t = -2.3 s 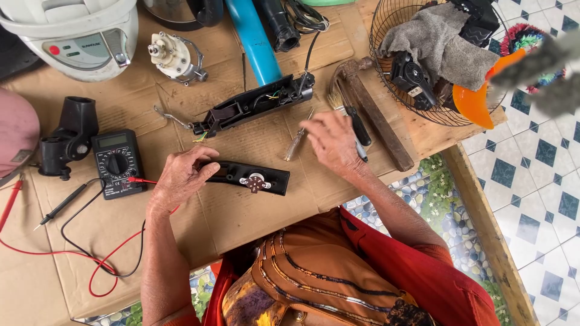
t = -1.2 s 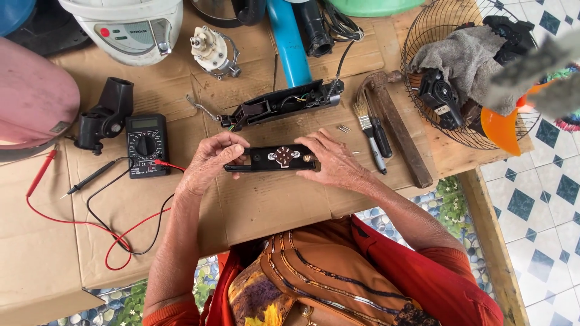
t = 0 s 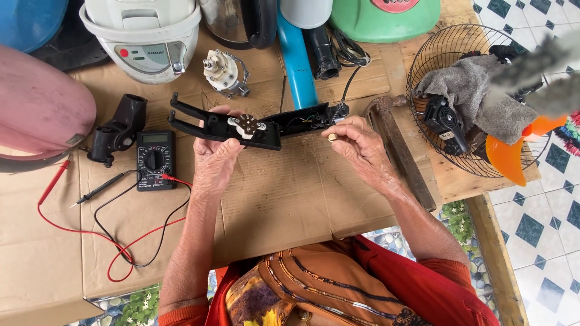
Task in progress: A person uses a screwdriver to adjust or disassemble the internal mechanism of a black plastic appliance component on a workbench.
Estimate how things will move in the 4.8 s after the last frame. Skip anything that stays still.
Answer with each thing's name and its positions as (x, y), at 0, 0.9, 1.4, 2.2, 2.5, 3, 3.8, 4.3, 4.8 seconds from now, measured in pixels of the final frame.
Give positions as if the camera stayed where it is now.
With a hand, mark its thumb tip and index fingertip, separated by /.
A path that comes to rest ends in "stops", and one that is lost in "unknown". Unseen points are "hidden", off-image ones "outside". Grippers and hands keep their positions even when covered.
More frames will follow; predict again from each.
black plastic cover with rotary switch: (228, 129) (233, 123) (236, 131) (244, 136) (244, 137) (242, 138) (207, 134) (204, 132) (209, 132)
clear-handled tester screwdriver: (333, 137) (303, 93) (293, 104) (291, 112) (290, 115) (289, 122) (262, 136) (258, 135) (258, 140)
left hand: (242, 135)/(227, 107) (247, 136)/(224, 105) (253, 146)/(229, 114) (261, 153)/(238, 117) (262, 152)/(238, 116) (255, 151)/(237, 118) (183, 133)/(221, 106) (181, 129)/(218, 104) (188, 132)/(223, 111)
right hand: (332, 142)/(324, 133) (319, 84)/(327, 68) (310, 95)/(316, 80) (309, 107)/(315, 91) (310, 110)/(316, 95) (303, 118)/(303, 105) (274, 133)/(269, 128) (266, 136)/(263, 130) (267, 140)/(264, 134)

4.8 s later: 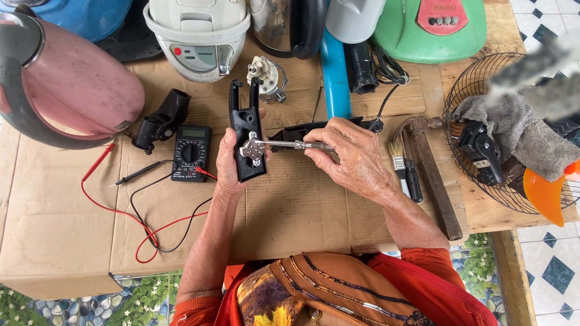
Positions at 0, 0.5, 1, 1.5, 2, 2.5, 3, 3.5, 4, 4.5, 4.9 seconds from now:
clear-handled tester screwdriver: (298, 145) (301, 143) (304, 144) (300, 145) (296, 148) (294, 149) (294, 152) (298, 154) (296, 148) (297, 157) (301, 167)
left hand: (229, 129)/(262, 113) (233, 131)/(262, 115) (249, 132)/(261, 112) (239, 130)/(254, 113) (233, 127)/(255, 117) (228, 128)/(252, 116) (236, 124)/(261, 125) (240, 125)/(265, 138) (236, 122)/(262, 122) (241, 137)/(260, 120) (229, 132)/(264, 114)
right hand: (306, 146)/(304, 140) (307, 144)/(307, 139) (311, 148)/(315, 141) (305, 148)/(306, 144) (297, 154)/(304, 148) (297, 154)/(300, 148) (298, 158)/(301, 152) (299, 160)/(303, 155) (299, 153)/(302, 154) (300, 164)/(306, 159) (303, 171)/(308, 168)

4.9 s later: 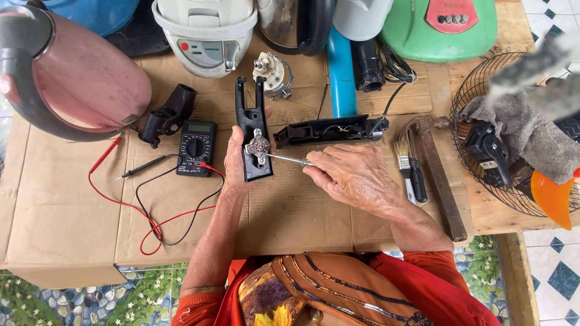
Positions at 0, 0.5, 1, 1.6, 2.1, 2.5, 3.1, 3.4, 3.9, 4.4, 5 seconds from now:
left hand: (235, 126)/(269, 109) (238, 128)/(270, 109) (245, 137)/(263, 115) (246, 135)/(260, 112) (248, 133)/(265, 113) (257, 126)/(270, 111) (237, 128)/(267, 109) (238, 128)/(267, 109) (247, 133)/(266, 111) (252, 130)/(272, 112) (250, 128)/(274, 115)
right hand: (308, 166)/(312, 164) (306, 167)/(312, 167) (311, 164)/(320, 173) (309, 158)/(316, 170) (306, 170)/(314, 174) (305, 173)/(310, 168) (306, 171)/(307, 166) (304, 169)/(308, 168) (307, 173)/(311, 173) (303, 177)/(309, 173) (306, 176)/(307, 170)

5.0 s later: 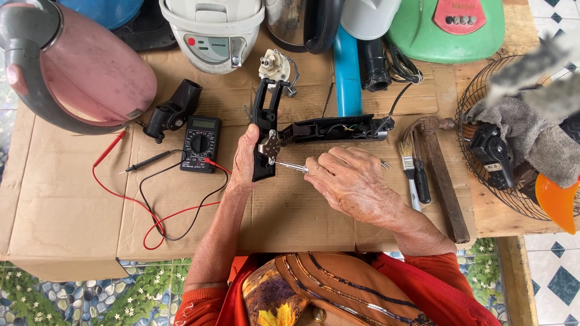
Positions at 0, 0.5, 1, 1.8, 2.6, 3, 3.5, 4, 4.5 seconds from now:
black plastic cover with rotary switch: (266, 130) (271, 137) (273, 138) (272, 137) (273, 138) (274, 137) (274, 138) (272, 139) (269, 139)
clear-handled tester screwdriver: (309, 170) (325, 159) (326, 152) (326, 150) (324, 156) (323, 157) (321, 159) (318, 159) (310, 160)
left hand: (256, 124)/(280, 113) (257, 130)/(288, 122) (261, 133)/(291, 124) (268, 136)/(281, 111) (270, 132)/(289, 115) (265, 137)/(286, 121) (268, 136)/(287, 125) (266, 136)/(277, 131) (254, 132)/(269, 122)
right hand: (311, 174)/(312, 168) (331, 166)/(330, 157) (328, 152)/(329, 151) (332, 143)/(333, 158) (324, 159)/(336, 162) (322, 162)/(335, 164) (323, 162)/(332, 160) (319, 162)/(329, 162) (312, 167)/(318, 161)

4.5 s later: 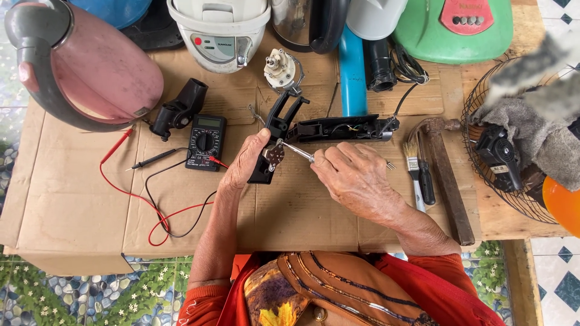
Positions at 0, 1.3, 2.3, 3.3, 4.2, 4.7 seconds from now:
left hand: (259, 131)/(274, 122) (267, 129)/(288, 116) (259, 128)/(288, 117) (261, 134)/(286, 120) (267, 131)/(291, 119) (274, 126)/(294, 117)
right hand: (316, 166)/(323, 160) (318, 157)/(330, 159) (318, 156)/(327, 149) (319, 162)/(330, 160) (323, 156)/(330, 155) (322, 159)/(328, 162)

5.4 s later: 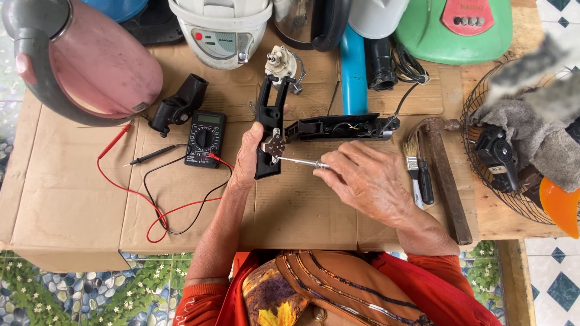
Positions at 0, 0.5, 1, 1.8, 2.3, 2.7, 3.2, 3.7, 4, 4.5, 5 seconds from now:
left hand: (259, 123)/(284, 108) (256, 121)/(283, 107) (260, 122)/(284, 107) (264, 126)/(281, 108) (262, 119)/(275, 103) (264, 123)/(282, 105) (258, 122)/(277, 103) (260, 120)/(273, 102) (265, 121)/(277, 103) (264, 119)/(278, 102) (269, 120)/(284, 107)
right hand: (321, 167)/(327, 164) (316, 167)/(323, 164) (315, 165)/(322, 162) (315, 168)/(324, 166) (310, 169)/(328, 168) (311, 164)/(325, 162) (312, 166)/(321, 163) (312, 174)/(321, 169) (308, 172)/(325, 170) (309, 166)/(323, 166) (322, 173)/(320, 165)

